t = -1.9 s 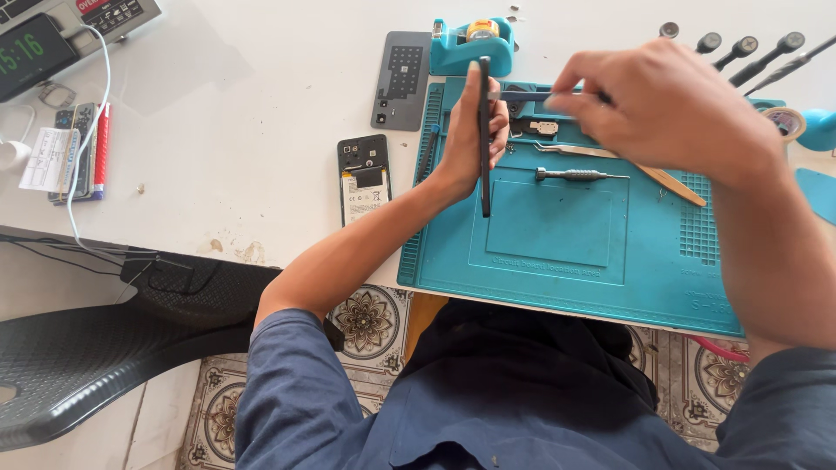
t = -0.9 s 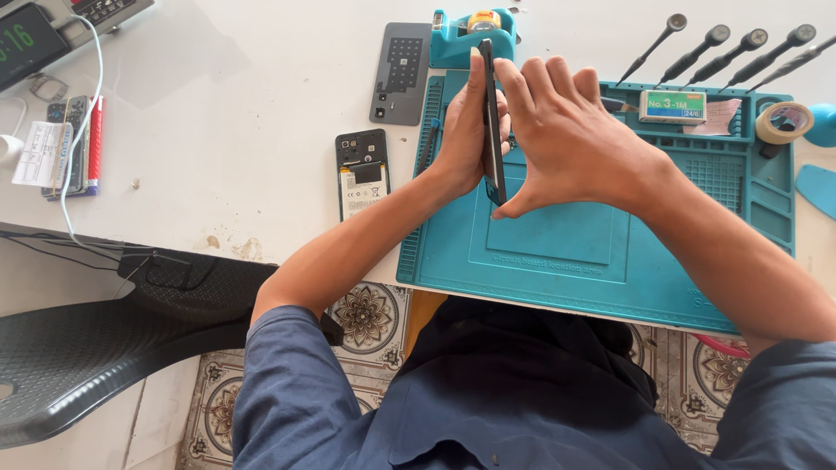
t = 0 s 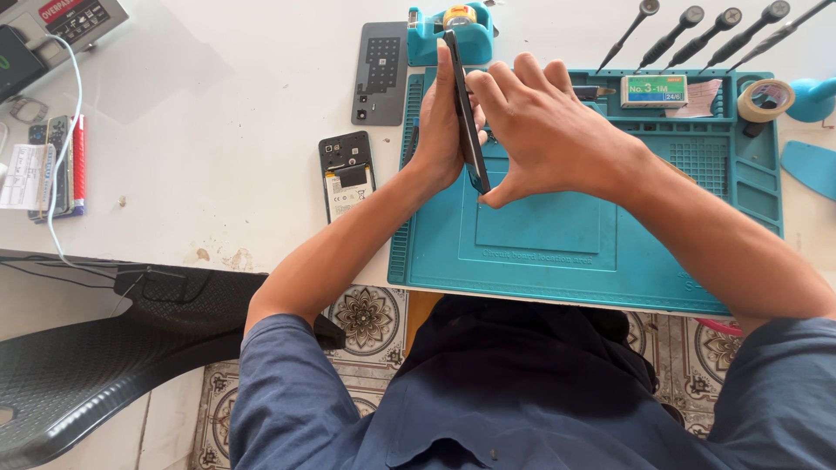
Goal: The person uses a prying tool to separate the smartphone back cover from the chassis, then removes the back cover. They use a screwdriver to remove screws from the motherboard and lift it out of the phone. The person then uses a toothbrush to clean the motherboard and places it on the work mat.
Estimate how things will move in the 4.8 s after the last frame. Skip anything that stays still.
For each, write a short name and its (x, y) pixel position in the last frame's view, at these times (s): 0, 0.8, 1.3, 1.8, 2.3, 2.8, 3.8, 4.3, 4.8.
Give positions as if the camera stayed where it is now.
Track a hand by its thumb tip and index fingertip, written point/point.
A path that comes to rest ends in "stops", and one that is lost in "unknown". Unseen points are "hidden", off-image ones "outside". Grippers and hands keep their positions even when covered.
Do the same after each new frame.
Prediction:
smartphone chassis with exposed battery: (466, 114) (468, 85) (455, 82) (440, 79) (434, 76) (424, 67) (462, 77) (462, 78) (444, 69)
black plastic phone back frame: (466, 114) (471, 85) (458, 82) (443, 79) (437, 76) (426, 67) (464, 77) (465, 78) (447, 69)
left hand: (438, 51)/(476, 86) (472, 61)/(478, 38) (456, 49)/(469, 38) (433, 41)/(449, 40) (429, 37)/(446, 36) (416, 32)/(434, 29) (463, 38)/(476, 40) (466, 43)/(478, 45) (433, 30)/(453, 32)
right hand: (493, 209)/(479, 83) (491, 192)/(521, 91) (469, 182)/(518, 137) (458, 165)/(495, 142) (454, 151)/(506, 149) (434, 143)/(479, 149) (466, 187)/(521, 127) (465, 188)/(522, 136) (449, 164)/(491, 153)

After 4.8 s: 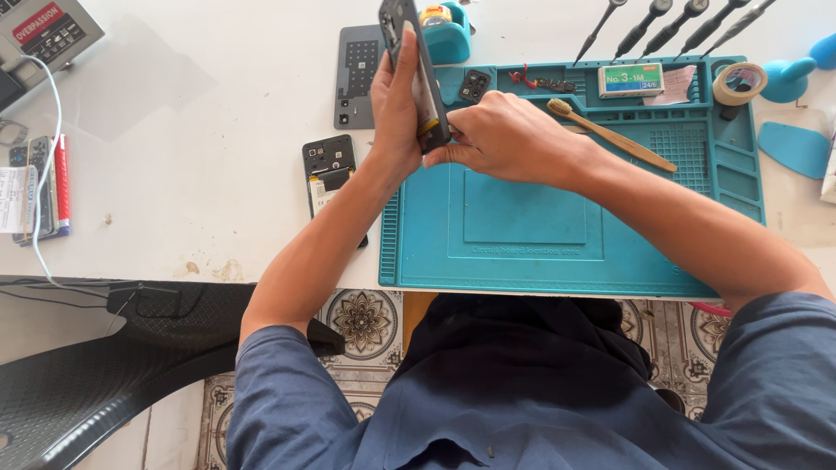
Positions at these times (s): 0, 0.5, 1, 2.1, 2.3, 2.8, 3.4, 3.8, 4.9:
smartphone chassis with exposed battery: (418, 73) (404, 70) (410, 64) (391, 66) (385, 70) (392, 77) (401, 80) (394, 73) (420, 99)
black plastic phone back frame: (421, 73) (407, 70) (413, 64) (391, 66) (385, 70) (392, 77) (401, 80) (396, 73) (425, 100)
left hand: (404, 37)/(425, 37) (387, 27)/(405, 33) (397, 32)/(411, 37) (339, 20)/(405, 15) (338, 17)/(387, 9) (371, 8)/(391, 26) (382, 17)/(400, 34) (394, 21)/(393, 13) (391, 40)/(423, 62)
right hand: (430, 165)/(472, 151) (426, 154)/(457, 148) (433, 157)/(461, 147) (432, 134)/(452, 79) (427, 144)/(436, 97) (443, 135)/(442, 117) (453, 137)/(444, 98) (445, 140)/(458, 126) (443, 147)/(443, 113)

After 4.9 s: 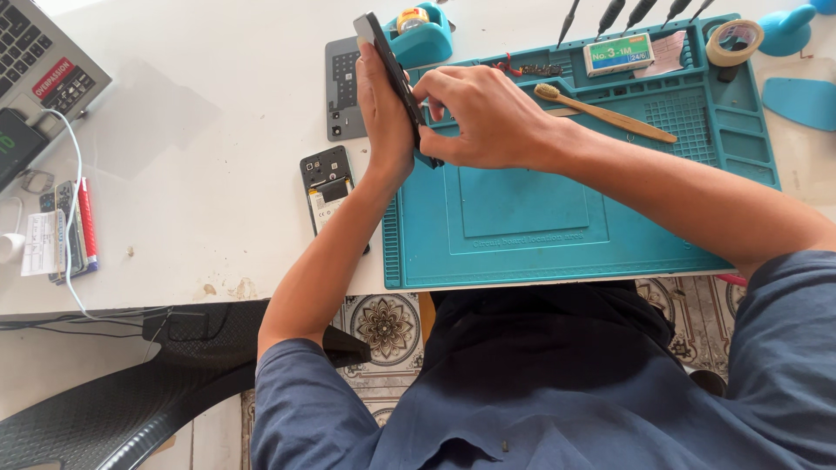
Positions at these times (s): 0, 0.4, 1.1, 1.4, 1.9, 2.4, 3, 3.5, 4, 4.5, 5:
smartphone chassis with exposed battery: (398, 89) (406, 91) (418, 96) (422, 99) (410, 99) (410, 100) (414, 105) (421, 109) (425, 124) (401, 119) (401, 122)
black plastic phone back frame: (404, 89) (412, 91) (433, 98) (439, 100) (428, 99) (431, 101) (435, 107) (441, 110) (445, 111) (452, 95) (453, 97)
blue prying tool: hidden hidden hidden (452, 65) (437, 67) (438, 71) (446, 66) (461, 51) (476, 37) (490, 24) (486, 30)
left hand: (358, 31)/(397, 50) (371, 33)/(400, 50) (405, 49)/(411, 44) (411, 54)/(411, 44) (396, 55)/(396, 50) (399, 56)/(397, 51) (404, 61)/(404, 56) (411, 69)/(410, 59) (442, 85)/(441, 71) (388, 61)/(424, 87) (378, 58)/(428, 88)
right hand: (428, 136)/(424, 101) (428, 120)/(425, 82) (444, 92)/(451, 65) (450, 79)/(463, 65) (436, 95)/(448, 69) (439, 83)/(454, 69) (437, 70)/(461, 65) (444, 54)/(470, 72) (450, 62)/(464, 59) (462, 41)/(476, 46) (464, 58)/(468, 45)

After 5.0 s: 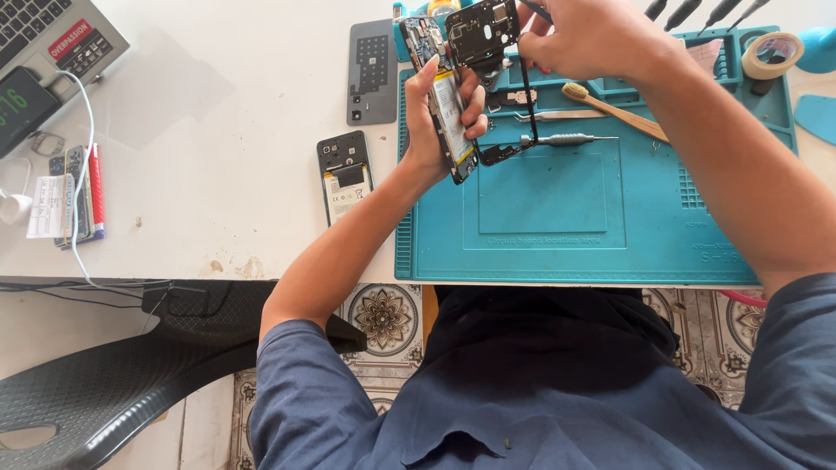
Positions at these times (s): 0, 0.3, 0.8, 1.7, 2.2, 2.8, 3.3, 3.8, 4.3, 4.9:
smartphone chassis with exposed battery: (441, 99) (441, 97) (430, 98) (367, 72) (372, 71) (378, 72) (381, 71) (376, 73) (378, 73) (432, 83)
black plastic phone back frame: (494, 81) (499, 76) (504, 73) (480, 204) (468, 197) (457, 182) (447, 190) stops
blue prying tool: (538, 10) (542, 4) outside (476, 143) hidden hidden hidden (452, 235) (444, 224) (586, 134)
left hand: (427, 26)/(474, 65) (418, 34)/(474, 14) (403, 33)/(463, 23) (301, 12)/outside (304, 10)/(366, 3) (315, 13)/(375, 8) (317, 10)/(378, 7) (316, 14)/outside (315, 15)/outside (369, 18)/(456, 14)
right hand: (512, 39)/(517, 26) (516, 34)/(526, 16) (520, 25)/(531, 10) (486, 167)/(463, 125) (481, 161)/(471, 122) (481, 149)/(468, 120) (463, 183)/(458, 148) (469, 251)/(465, 233) (456, 250)/(450, 220) (576, 146)/(566, 131)

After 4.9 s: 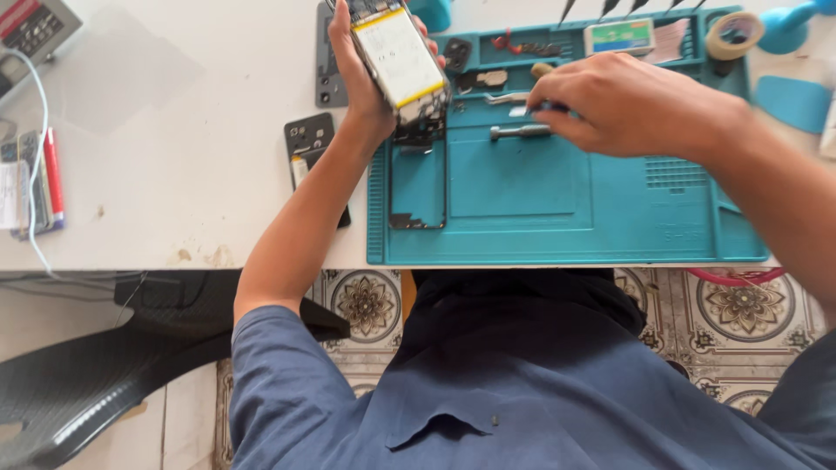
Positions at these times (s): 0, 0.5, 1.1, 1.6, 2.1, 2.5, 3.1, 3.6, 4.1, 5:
smartphone chassis with exposed battery: (395, 52) (430, 58) (457, 83) (471, 110) (479, 118) (482, 120) (475, 118) (469, 106) (465, 105) (474, 107)
blue prying tool: (551, 107) (569, 53) (594, 0) (588, 34) (588, 39) (602, 23) (577, 42) (582, 38) (579, 43) (571, 49)
left hand: outside outside (463, 43)/(507, 29) (462, 50)/(524, 79) (465, 60)/(532, 85) (464, 58)/(530, 84) (438, 43)/(525, 87) (434, 28)/(520, 65) (429, 31)/(514, 67) (447, 37)/(516, 76)
right hand: (541, 119)/(532, 104) (553, 62)/(545, 32) (593, 25)/outside (579, 30)/outside (608, 28)/outside (601, 36)/outside (592, 30)/(594, 20) (586, 26)/(597, 33) (588, 23)/(602, 34) (578, 31)/(585, 49)

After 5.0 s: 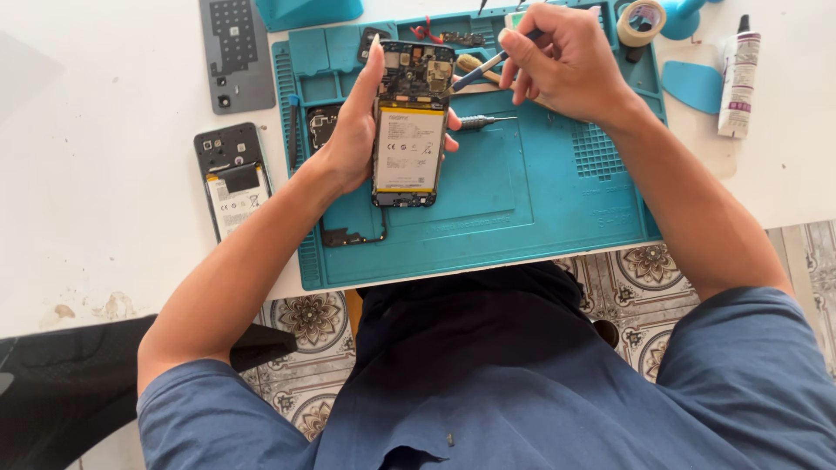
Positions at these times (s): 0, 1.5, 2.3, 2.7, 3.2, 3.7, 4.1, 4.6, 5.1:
blue prying tool: (502, 56) (498, 63) (480, 69) (479, 69) (471, 77) (507, 40) (504, 37) (497, 36) (503, 32)
left hand: (373, 52)/(450, 88) (374, 57)/(452, 90) (375, 59)/(462, 88) (377, 59)/(463, 86) (374, 60)/(463, 86) (424, 84)/(457, 91) (418, 76)/(447, 75) stops
right hand: (507, 38)/(515, 55) (506, 48)/(514, 65) (498, 56)/(505, 70) (491, 59)/(500, 75) (483, 58)/(493, 85) (532, 17)/(532, 50) (527, 18)/(523, 44) (517, 22)/(512, 46) (527, 15)/(516, 37)

